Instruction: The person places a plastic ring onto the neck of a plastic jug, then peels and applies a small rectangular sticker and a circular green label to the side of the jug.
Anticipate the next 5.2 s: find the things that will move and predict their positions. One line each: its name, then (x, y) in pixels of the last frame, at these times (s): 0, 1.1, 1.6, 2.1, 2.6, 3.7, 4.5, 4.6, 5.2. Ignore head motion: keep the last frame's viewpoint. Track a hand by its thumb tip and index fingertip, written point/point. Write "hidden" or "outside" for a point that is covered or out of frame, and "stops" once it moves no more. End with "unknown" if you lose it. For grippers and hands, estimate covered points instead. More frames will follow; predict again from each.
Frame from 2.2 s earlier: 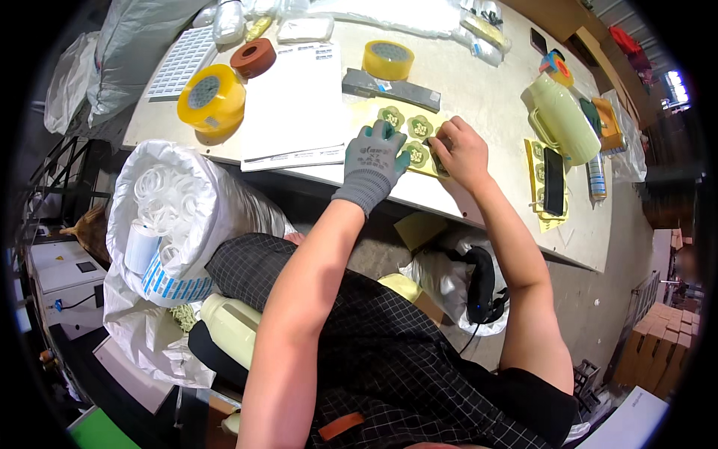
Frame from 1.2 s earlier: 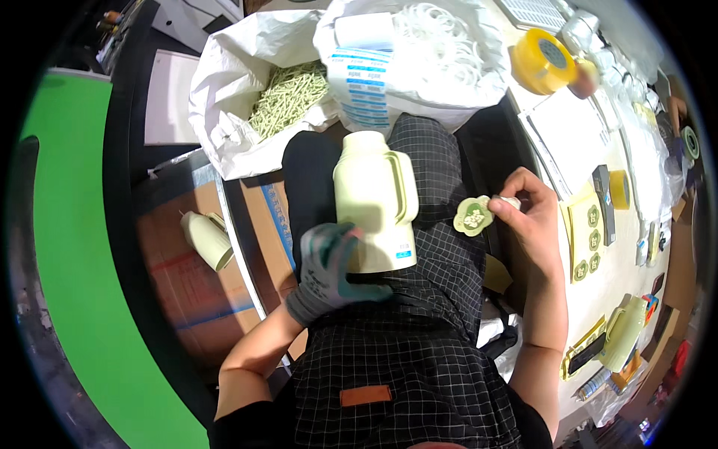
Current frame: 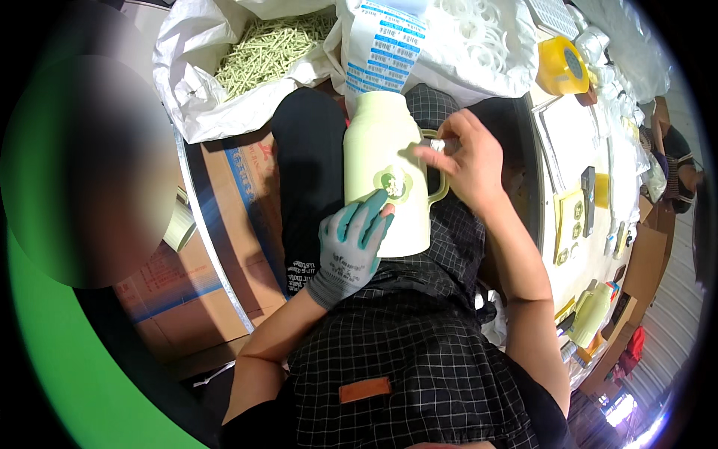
pale green plastic jug: (385, 174) (628, 123) stops
pale green plastic jug: (179, 224) (179, 224) (175, 207) (199, 165) (379, 245) (303, 59) (446, 195) (446, 195) (423, 163)
translucent white plastic ring: hidden hidden hidden hidden hidden hidden (450, 52) (434, 79) (409, 122)
small knife with wrapped handle: (438, 145) hidden hidden hidden (576, 203) stops
pale green plastic sprue: hidden hidden (168, 162) (210, 174) (374, 222) hidden hidden hidden hidden
left hand: (371, 238)/(387, 204) (330, 212)/(318, 180) (180, 223)/(187, 237) (266, 225)/(255, 210) (368, 248)/(333, 177) (337, 136)/(220, 87) (410, 211)/(373, 151) (406, 207)/(368, 150) (383, 205)/(376, 168)
right hand: (412, 155)/(446, 143) (586, 114)/(603, 119) (570, 172)/(589, 165) (423, 165)/(415, 98) (366, 267)/(386, 171) (325, 137)/(301, 54) (447, 64)/(447, 57) (434, 87)/(436, 77) (392, 220)/(399, 187)

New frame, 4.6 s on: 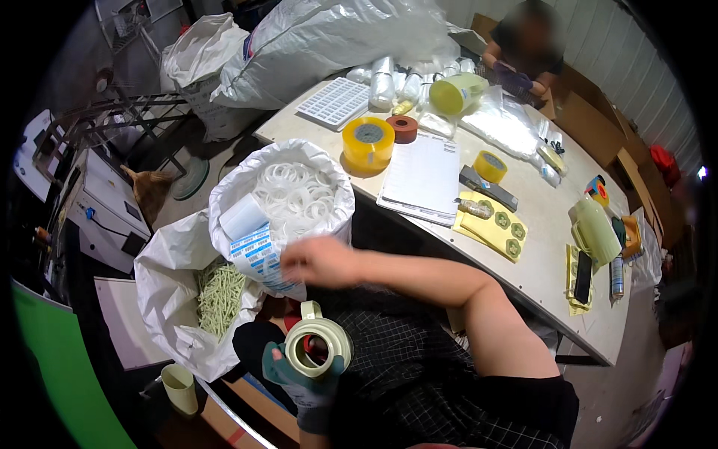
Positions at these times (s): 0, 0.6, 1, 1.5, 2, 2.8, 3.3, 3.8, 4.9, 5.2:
pale green plastic jug: (317, 343) (302, 335) (301, 344) (315, 347) (344, 358) (353, 370) (316, 351) (317, 355) (330, 347) (311, 331)
translucent white plastic ring: (287, 273) (294, 310) (300, 335) (332, 362) hidden hidden hidden hidden hidden hidden
small blue and white sticker: hidden hidden hidden hidden hidden (270, 304) (273, 363) (278, 369) hidden hidden
small knife with wrapped handle: (475, 208) (475, 208) (475, 208) (475, 208) (475, 208) (475, 208) (475, 208) (475, 208) (467, 203) (466, 172)
left hand: (338, 354)/(277, 347) (326, 362)/(300, 348) (311, 357)/(295, 343) (315, 341)/(303, 332) (276, 292)/(250, 284) (265, 307)/(258, 302) (264, 372)/(264, 370) (277, 376)/(271, 374) (348, 322)/(327, 293) (445, 237)/(438, 201)
right hand: (290, 278)/(288, 270) (336, 367)/(320, 348) (333, 371)/(327, 350) (345, 371)/(343, 345) (410, 359)/(385, 313) (417, 370)/(380, 325) (383, 374)/(357, 331) (380, 373)/(355, 349) (468, 205)/(472, 196) (460, 177)/(465, 171)

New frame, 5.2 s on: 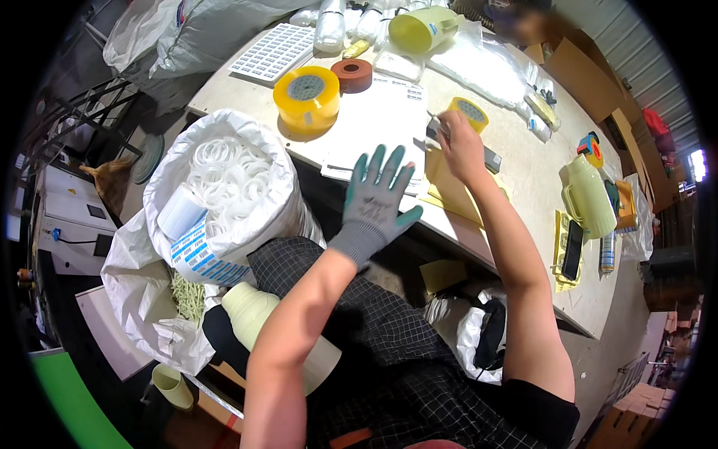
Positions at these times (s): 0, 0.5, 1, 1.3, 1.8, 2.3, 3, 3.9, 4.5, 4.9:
pale green plastic jug: (269, 331) (269, 331) (269, 331) (269, 331) (282, 339) (282, 338) (285, 338) (286, 340) (287, 341) (272, 322)
clear logo sticker: hidden hidden (422, 82) (339, 171) (277, 332) (278, 333) (283, 332) hidden hidden hidden
small knife with wrapped handle: (442, 126) (427, 109) (434, 91) (361, 193) (280, 334) (271, 344) hidden (500, 236) (472, 191) (487, 181)
yellow sheet of green labels: (462, 189) (462, 189) (462, 189) (462, 189) (462, 189) (462, 189) (462, 189) (517, 229) (486, 189) (461, 184)
left hand: (414, 209)/(405, 165) (421, 200)/(413, 167) (421, 199)/(410, 163) (422, 308)/(414, 278) (303, 361)/(288, 357) (317, 360)/(299, 355) (312, 360)/(289, 349) (234, 303)/(211, 293) (247, 304)/(234, 293) (313, 287)/(300, 260)
right hand: (434, 131)/(440, 124) (426, 110)/(433, 107) (428, 92)/(425, 83) (365, 192)/(352, 176) (302, 329)/(277, 327) (305, 334)/(275, 332) (309, 324)/(282, 316) (482, 239)/(503, 223) (465, 198)/(472, 183) (471, 180)/(482, 168)

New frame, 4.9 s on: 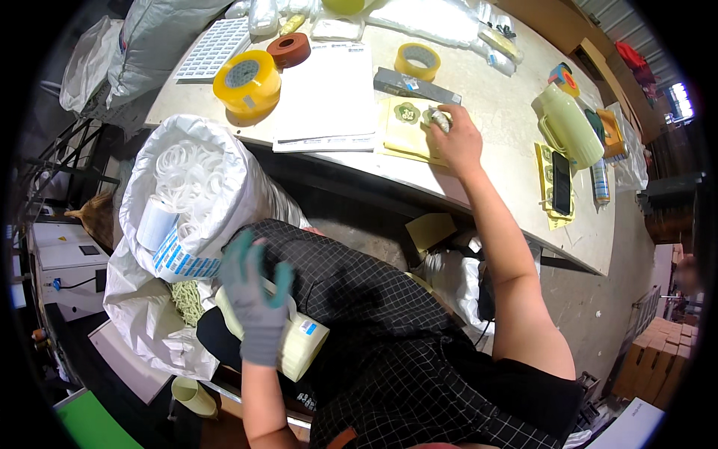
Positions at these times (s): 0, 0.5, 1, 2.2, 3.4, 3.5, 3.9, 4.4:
pale green plastic jug: (286, 335) (286, 335) (286, 335) (286, 335) (256, 333) (264, 329) (285, 313) (292, 307)
round green flower label: hidden hidden (451, 155) (451, 155) (301, 282) (282, 305) (269, 327) (271, 332)
small knife with wrapped handle: (441, 119) (448, 111) (446, 93) (477, 143) (285, 260) (256, 291) (237, 320) (243, 333)
yellow sheet of green labels: (417, 129) (421, 128) (427, 132) (430, 135) (414, 145) stops
left hand: (281, 266)/(261, 242) (430, 191)/(423, 150) (429, 192)/(421, 151) (440, 156)/(435, 137) (339, 357)/(284, 341) (323, 360)/(270, 354) (310, 350)/(276, 348) (313, 356)/(283, 344)
right hand: (428, 123)/(438, 110) (436, 116)/(446, 102) (452, 112)/(440, 90) (463, 143)/(474, 143) (295, 266)/(317, 239) (272, 294)/(291, 260) (259, 322)/(265, 287) (267, 321)/(256, 288)

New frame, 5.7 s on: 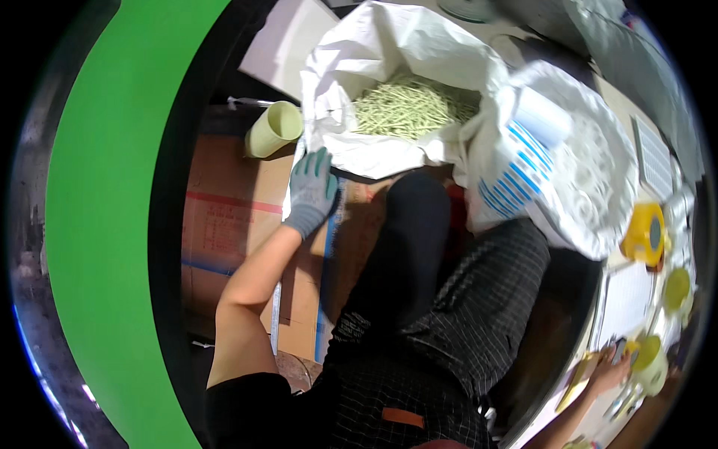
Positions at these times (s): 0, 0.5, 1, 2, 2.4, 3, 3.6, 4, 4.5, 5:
pale green plastic jug: (274, 129) (264, 154) (468, 307) (446, 307) (425, 130) (494, 330) (484, 351) (492, 333) (478, 337) (477, 337)
translucent white plastic ring: hidden hidden hidden hidden hidden (602, 167) (486, 325) (474, 306) (463, 312) (457, 317)
pale green plastic sprue: hidden hidden (578, 318) (412, 322) hidden hidden hidden hidden hidden hidden
left hand: (335, 181)/(332, 158) (274, 175)/(274, 170) (371, 278)/(379, 261) (433, 313)/(414, 266) (436, 184)/(383, 133) (478, 332)/(489, 283) (466, 333)/(472, 310) (457, 337)/(462, 316) (457, 342)/(465, 312) (450, 315)/(455, 294)
right hand: (616, 348)/(628, 351) (586, 293)/(601, 279) (508, 359)/(535, 272) (407, 308)/(450, 260) (517, 201)/(541, 179) (597, 162)/(602, 161) (474, 331)/(494, 318) (465, 363)/(485, 341) (461, 357)/(474, 334) (444, 346)/(462, 332)

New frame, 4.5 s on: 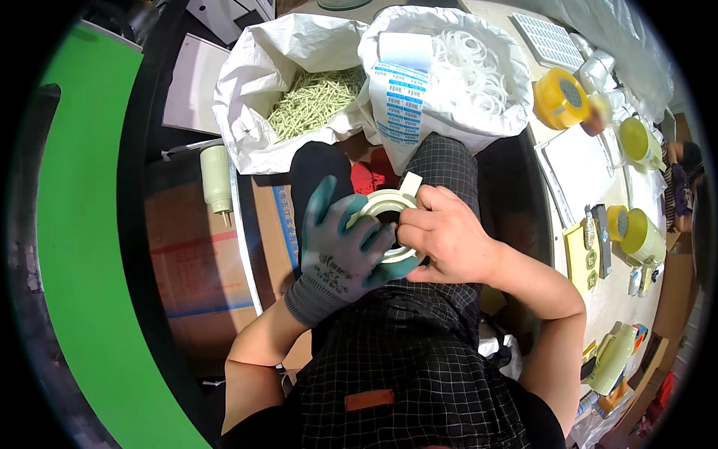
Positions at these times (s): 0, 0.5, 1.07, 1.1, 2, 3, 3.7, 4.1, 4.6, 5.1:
pale green plastic jug: (387, 224) (387, 226) (396, 232) (399, 236) (402, 250) (394, 232) (377, 237) (407, 228) (393, 230) (415, 217)
translucent white plastic ring: (387, 226) (382, 232) (392, 237) (395, 244) hidden hidden hidden hidden hidden hidden
small blue and white sticker: hidden hidden hidden hidden (376, 152) (330, 199) (331, 219) (336, 199) hidden hidden
left hand: (397, 257)/(387, 224) (372, 231)/(368, 210) (377, 232)/(377, 214) (385, 233)/(385, 213) (379, 160)/(370, 145) (320, 204)/(317, 199) (325, 225)/(321, 223) (325, 232)/(316, 205) (398, 260)/(400, 225) (539, 238)/(558, 202)
right hand: (411, 273)/(407, 241) (389, 268)/(393, 244) (389, 281)/(405, 256) (397, 285)/(415, 259) (443, 303)/(446, 250) (424, 302)/(449, 243) (414, 301)/(428, 260) (447, 275)/(472, 197) (444, 187)/(451, 168) (587, 224)/(592, 212)

